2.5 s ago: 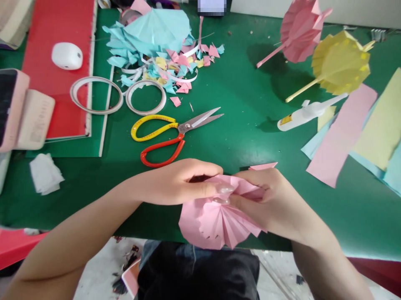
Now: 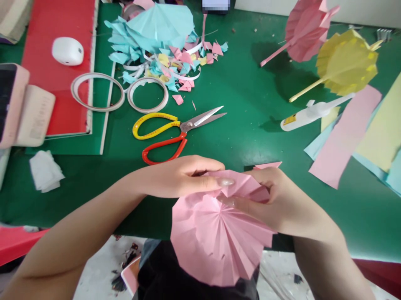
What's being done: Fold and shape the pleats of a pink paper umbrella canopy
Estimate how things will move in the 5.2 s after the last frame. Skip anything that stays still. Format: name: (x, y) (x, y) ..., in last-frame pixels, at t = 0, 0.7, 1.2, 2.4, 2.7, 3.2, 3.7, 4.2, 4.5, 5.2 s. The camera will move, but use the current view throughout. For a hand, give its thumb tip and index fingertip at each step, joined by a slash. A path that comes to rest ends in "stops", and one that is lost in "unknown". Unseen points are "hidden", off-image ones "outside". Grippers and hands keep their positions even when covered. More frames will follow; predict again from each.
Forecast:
pink pleated paper umbrella canopy: (221, 222) (229, 232) (224, 221) (222, 218) (222, 218) (223, 205) (218, 219) (219, 209) (218, 211) (221, 210)
left hand: (227, 181)/(205, 188) (230, 176)/(197, 177) (221, 173)/(190, 171) (228, 181)/(208, 190) (232, 184)/(220, 196) (217, 167)/(187, 169) (223, 170)/(202, 181) (223, 174)/(198, 180) (226, 179)/(207, 190) (225, 178)/(212, 187)
right hand: (224, 201)/(225, 206) (229, 207)/(237, 210) (230, 199)/(231, 201) (231, 193)/(239, 205) (231, 192)/(246, 209) (232, 188)/(234, 197) (224, 196)/(238, 208) (225, 191)/(229, 202) (228, 191)/(233, 203) (227, 193)/(232, 198)

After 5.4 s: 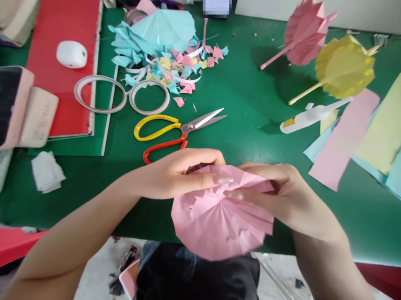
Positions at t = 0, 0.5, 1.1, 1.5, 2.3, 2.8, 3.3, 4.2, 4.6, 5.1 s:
pink pleated paper umbrella canopy: (222, 211) (228, 210) (227, 202) (225, 203) (222, 209) (226, 216) (227, 213) (222, 207) (222, 217) (221, 208)
left hand: (225, 176)/(215, 186) (222, 176)/(201, 178) (234, 173)/(224, 173) (224, 166)/(215, 166) (232, 177)/(208, 182) (231, 186)/(222, 188) (228, 180)/(214, 185) (220, 171)/(205, 178) (227, 171)/(218, 182) (233, 176)/(224, 183)
right hand: (231, 196)/(225, 194) (228, 188)/(230, 150) (229, 184)/(231, 151) (226, 184)/(229, 145) (231, 185)/(230, 145) (233, 184)/(233, 145) (231, 183)/(234, 142) (225, 189)/(221, 152) (226, 193)/(224, 148) (226, 191)/(224, 148)

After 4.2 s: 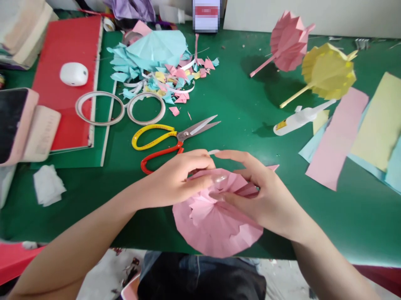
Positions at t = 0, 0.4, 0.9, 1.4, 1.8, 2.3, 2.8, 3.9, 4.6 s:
pink pleated paper umbrella canopy: (217, 212) (217, 222) (216, 213) (216, 216) (216, 217) (213, 219) (212, 220) (213, 215) (214, 218)
left hand: (214, 176)/(200, 184) (220, 176)/(213, 187) (226, 180)/(219, 188) (223, 179)/(205, 189) (221, 183)/(204, 194) (220, 183)/(212, 193) (222, 185)/(217, 195) (223, 181)/(203, 188) (217, 176)/(208, 186)
right hand: (220, 193)/(214, 157) (220, 198)/(216, 154) (221, 196)/(216, 154) (220, 198)/(215, 154) (220, 201)/(213, 156) (224, 196)/(214, 156) (222, 193)/(216, 158) (218, 195)/(219, 149) (221, 196)/(213, 158)

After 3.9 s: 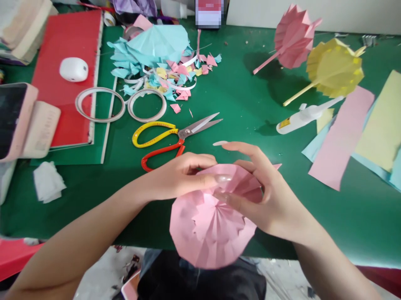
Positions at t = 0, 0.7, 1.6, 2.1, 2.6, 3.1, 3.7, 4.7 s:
pink pleated paper umbrella canopy: (215, 214) (216, 217) (202, 187) (188, 192) (188, 191) (195, 196) (191, 195) (198, 195)
left hand: (225, 179)/(204, 187) (219, 175)/(209, 184) (206, 155)/(192, 167) (190, 140)/(177, 156) (196, 151)/(180, 164) (196, 159)/(177, 168) (202, 161)/(192, 170) (201, 169)/(200, 169)
right hand: (220, 194)/(221, 147) (222, 195)/(215, 156) (214, 179)/(213, 171) (187, 173)/(201, 147) (186, 180)/(222, 185) (192, 182)/(222, 187) (191, 187)/(200, 179) (196, 180)/(214, 183)

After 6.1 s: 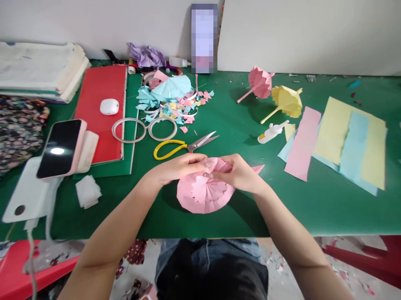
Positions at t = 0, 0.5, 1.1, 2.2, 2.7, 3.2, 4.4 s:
left hand: (212, 164)/(208, 171) (212, 170)/(210, 174) (204, 162)/(200, 166) (210, 167)/(208, 168) (210, 166)/(210, 165) (211, 163)/(210, 163) (210, 169)/(204, 171)
right hand: (206, 176)/(204, 172) (207, 176)/(207, 173) (206, 176)/(226, 176) (206, 180)/(205, 177) (206, 178)/(206, 175) unknown

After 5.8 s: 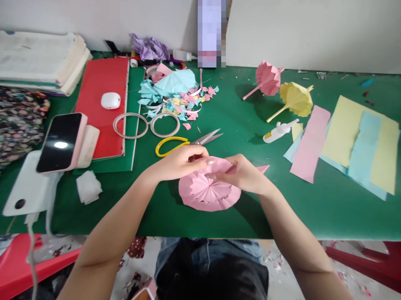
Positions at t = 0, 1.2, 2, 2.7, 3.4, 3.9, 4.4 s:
left hand: (212, 162)/(203, 168) (214, 171)/(200, 174) (208, 164)/(193, 166) (212, 165)/(199, 170) stops
right hand: (209, 177)/(224, 180) (212, 180)/(213, 182) (210, 176)/(214, 174) (209, 179)/(215, 180) (211, 180)/(211, 179) (210, 178)/(212, 179) (211, 178)/(206, 172)

